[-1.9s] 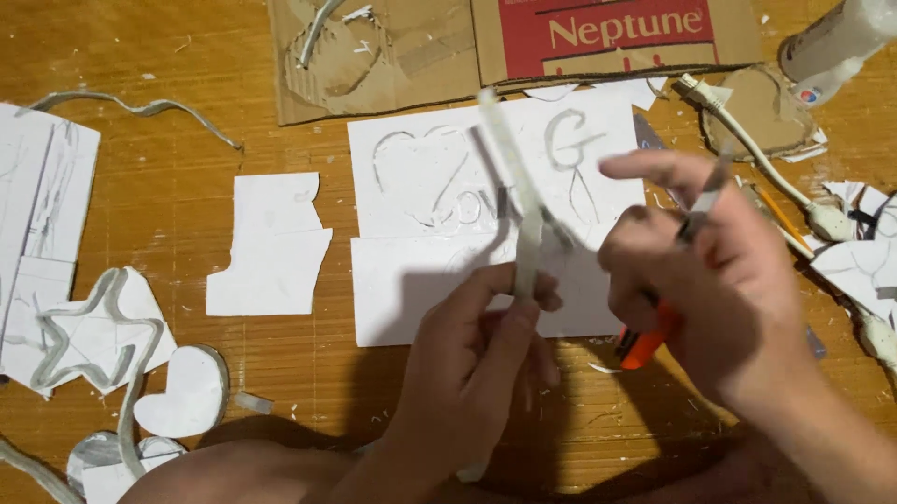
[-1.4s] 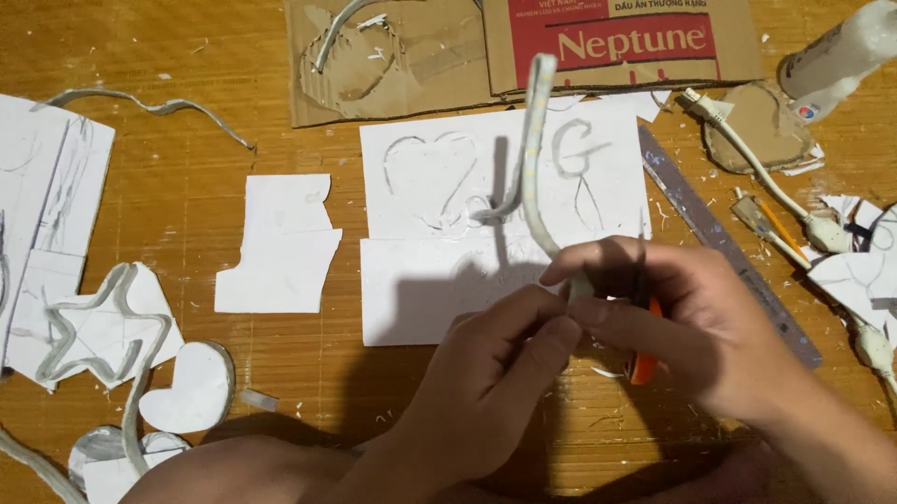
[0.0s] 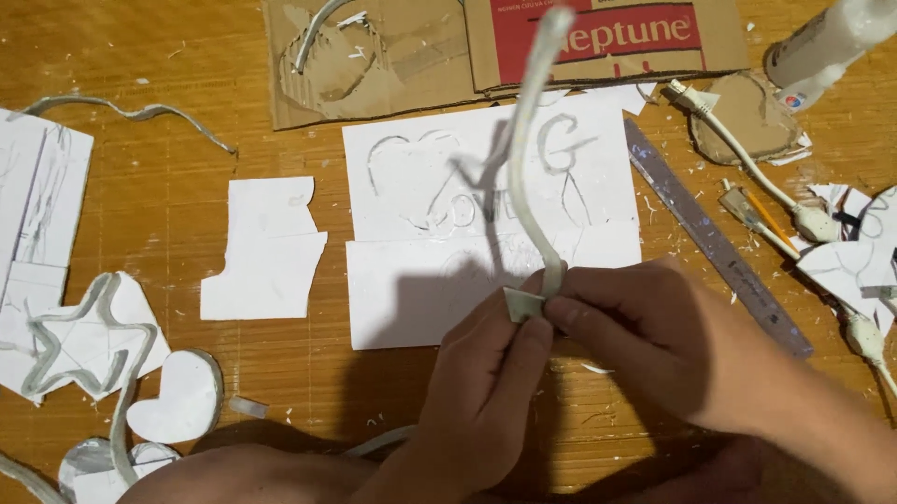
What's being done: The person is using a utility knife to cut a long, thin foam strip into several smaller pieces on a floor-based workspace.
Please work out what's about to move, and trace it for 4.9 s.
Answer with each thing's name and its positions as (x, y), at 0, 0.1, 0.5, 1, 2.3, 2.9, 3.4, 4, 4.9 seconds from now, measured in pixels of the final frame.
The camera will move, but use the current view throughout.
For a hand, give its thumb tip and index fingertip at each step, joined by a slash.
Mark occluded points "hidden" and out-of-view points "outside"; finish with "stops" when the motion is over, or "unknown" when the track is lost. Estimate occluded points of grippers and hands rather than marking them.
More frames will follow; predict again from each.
long grey-white flexible strip: (527, 218) (519, 218) (519, 215) (514, 216) (531, 221) (542, 227) (551, 229) (531, 228) (529, 221)
orange and black utility knife: (533, 307) (537, 308) (539, 304) (528, 299) (534, 311) (539, 309) (546, 322) (535, 311) (535, 307)
left hand: (542, 336)/(567, 283) (541, 335)/(572, 282) (543, 327)/(569, 286) (535, 324)/(560, 314) (546, 334)/(568, 300) (544, 335)/(565, 331) (551, 345)/(576, 311) (544, 334)/(569, 297) (525, 346)/(544, 267)
right hand: (559, 320)/(551, 360) (568, 317)/(573, 366) (569, 310)/(586, 359) (561, 311)/(556, 336) (564, 321)/(580, 373) (567, 326)/(557, 361) (574, 340)/(566, 379) (561, 328)/(557, 365) (555, 325)/(547, 347)

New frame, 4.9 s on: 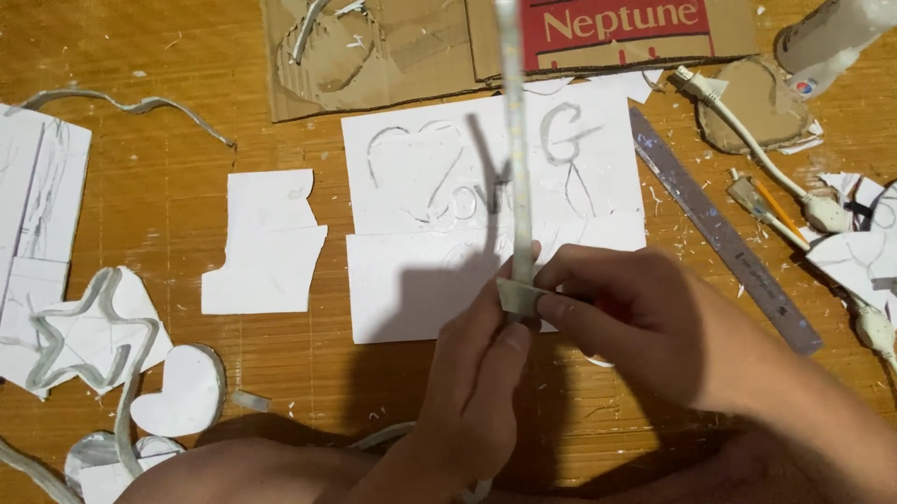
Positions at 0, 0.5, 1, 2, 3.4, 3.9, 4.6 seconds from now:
long grey-white flexible strip: (521, 213) (521, 215) (535, 220) (546, 210) (581, 225) (571, 217) (571, 219)
orange and black utility knife: (530, 300) (526, 299) (524, 310) (521, 297) (542, 316) (535, 306) (533, 306)
left hand: (518, 340)/(538, 260) (525, 325)/(538, 254) (529, 335)/(554, 265) (519, 324)/(551, 326) (556, 342)/(559, 320) (543, 331)/(563, 291) (541, 330)/(562, 277)
right hand: (549, 317)/(542, 340) (555, 315)/(542, 339) (553, 326)/(565, 361) (550, 319)/(550, 355) (568, 333)/(566, 365) (564, 326)/(560, 356) (558, 326)/(547, 355)

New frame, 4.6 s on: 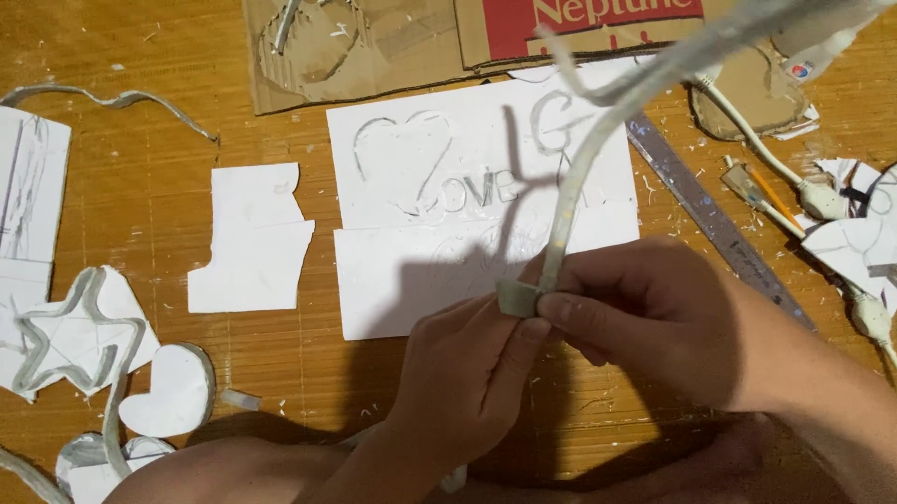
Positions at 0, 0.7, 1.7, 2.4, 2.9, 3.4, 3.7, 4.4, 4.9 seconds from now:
orange and black utility knife: (528, 300) (534, 274) (608, 301) (587, 295) (519, 278) (560, 285) (520, 278) (557, 285) (524, 282)
left hand: (536, 325)/(557, 270) (535, 309)/(554, 328) (537, 334)/(561, 333) (526, 312)/(554, 294) (523, 310)/(533, 342) (521, 311)/(546, 314) (525, 307)/(546, 304) (521, 315)/(546, 297) (520, 318)/(542, 314)
right hand: (553, 320)/(542, 349) (547, 305)/(540, 333) (568, 322)/(518, 289) (546, 311)/(513, 303) (552, 304)/(533, 322) (556, 307)/(559, 343) (555, 303)/(541, 336) (547, 309)/(536, 335) (558, 311)/(531, 329)

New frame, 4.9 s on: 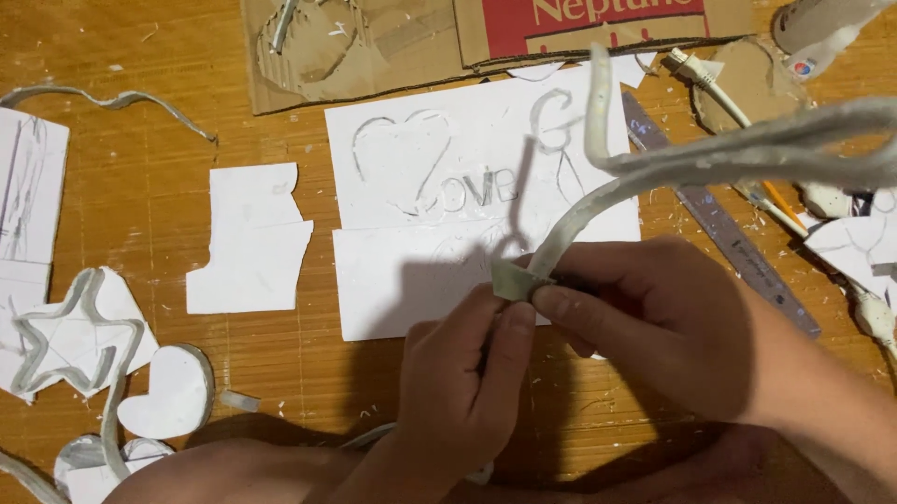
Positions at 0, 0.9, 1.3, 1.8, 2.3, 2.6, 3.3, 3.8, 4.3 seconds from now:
long grey-white flexible strip: (583, 210) (592, 227) (589, 220) (580, 214) (584, 216) (586, 217) (584, 215) (584, 225) (585, 229)
orange and black utility knife: (524, 283) (559, 290) (597, 290) (573, 289) (570, 294) (572, 295) (578, 298) (579, 308) (578, 308)
left hand: (520, 319)/(542, 315) (528, 321)/(549, 316) (522, 315)/(543, 307) (523, 308)/(534, 306) (525, 306)/(534, 318) (526, 309)/(516, 346) (535, 328)/(555, 332) (538, 343)/(560, 350) (540, 339)/(559, 342)
right hand: (558, 311)/(531, 329) (562, 315)/(513, 303) (566, 324)/(567, 348) (566, 314)/(596, 368) (569, 319)/(596, 372) (571, 320)/(601, 374) (576, 326)/(601, 375) (575, 343)/(585, 387) (572, 342)/(586, 382)

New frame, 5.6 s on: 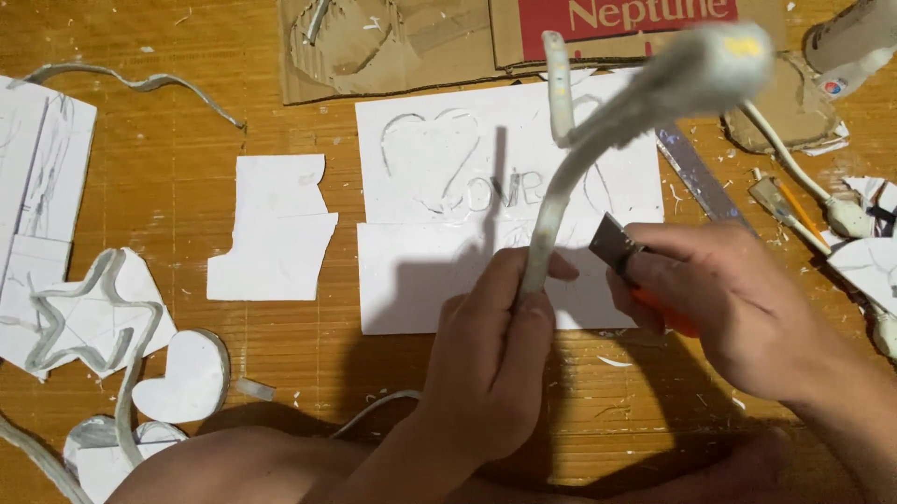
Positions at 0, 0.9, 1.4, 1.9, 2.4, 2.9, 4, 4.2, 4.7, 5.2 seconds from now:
long grey-white flexible strip: (551, 213) (634, 227) (631, 229) (642, 228) (640, 222) (635, 220) (633, 222) (629, 224) (622, 217) (622, 232)
orange and black utility knife: (642, 276) (582, 288) (574, 285) (583, 276) (587, 267) (582, 263) (574, 261) (574, 259) (569, 263) (567, 271)
left hand: (538, 306)/(575, 279) (565, 318)/(593, 259) (568, 310)/(579, 302) (573, 302)/(578, 296) (573, 296)/(563, 326) (571, 292)/(551, 335) (573, 289)/(564, 295) (571, 284)/(561, 289) (567, 298)/(570, 308) (572, 305)/(574, 315)
right hand: (644, 277)/(641, 327) (605, 307)/(632, 363) (593, 309)/(623, 368) (603, 300)/(637, 363) (602, 297)/(641, 358) (599, 291)/(627, 350) (598, 287)/(638, 354) (593, 284)/(630, 356) (594, 283)/(618, 348) (592, 297)/(618, 370)

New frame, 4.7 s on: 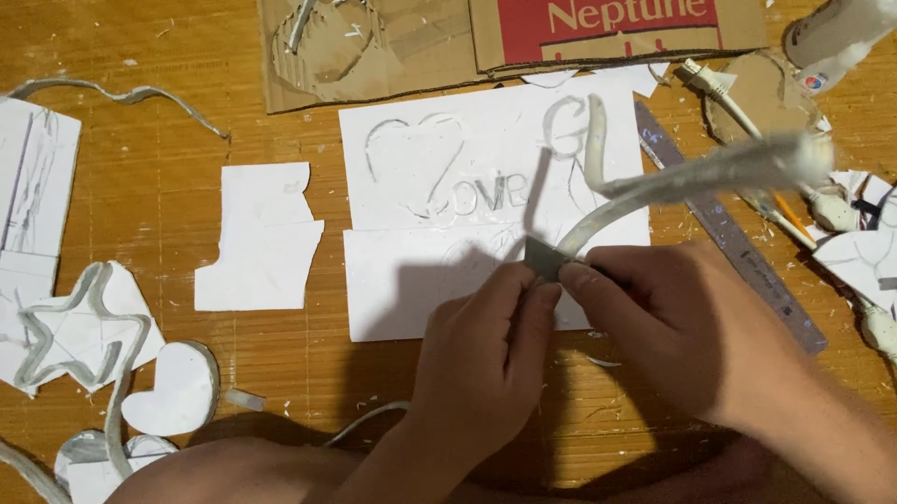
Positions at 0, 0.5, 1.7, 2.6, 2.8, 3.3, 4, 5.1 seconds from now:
long grey-white flexible strip: (603, 216) (603, 230) (594, 212) (584, 245) (606, 246) (633, 272) (549, 215) (560, 304)
orange and black utility knife: (554, 262) (552, 270) (559, 245) (677, 294) (684, 306) (677, 335) (619, 279) (639, 307)
left hand: (550, 298)/(553, 307) (555, 305)/(557, 315) (547, 275)/(530, 285) (531, 320)/(554, 293) (526, 311)/(543, 277) (552, 314)/(574, 269) (508, 284)/(518, 278) (511, 274)/(523, 283)
right hand: (579, 282)/(605, 346) (577, 296)/(605, 368) (579, 278)/(600, 346) (624, 219)/(619, 232) (643, 223)/(640, 245) (665, 243)/(648, 264) (569, 306)/(599, 332) (621, 327)/(605, 316)

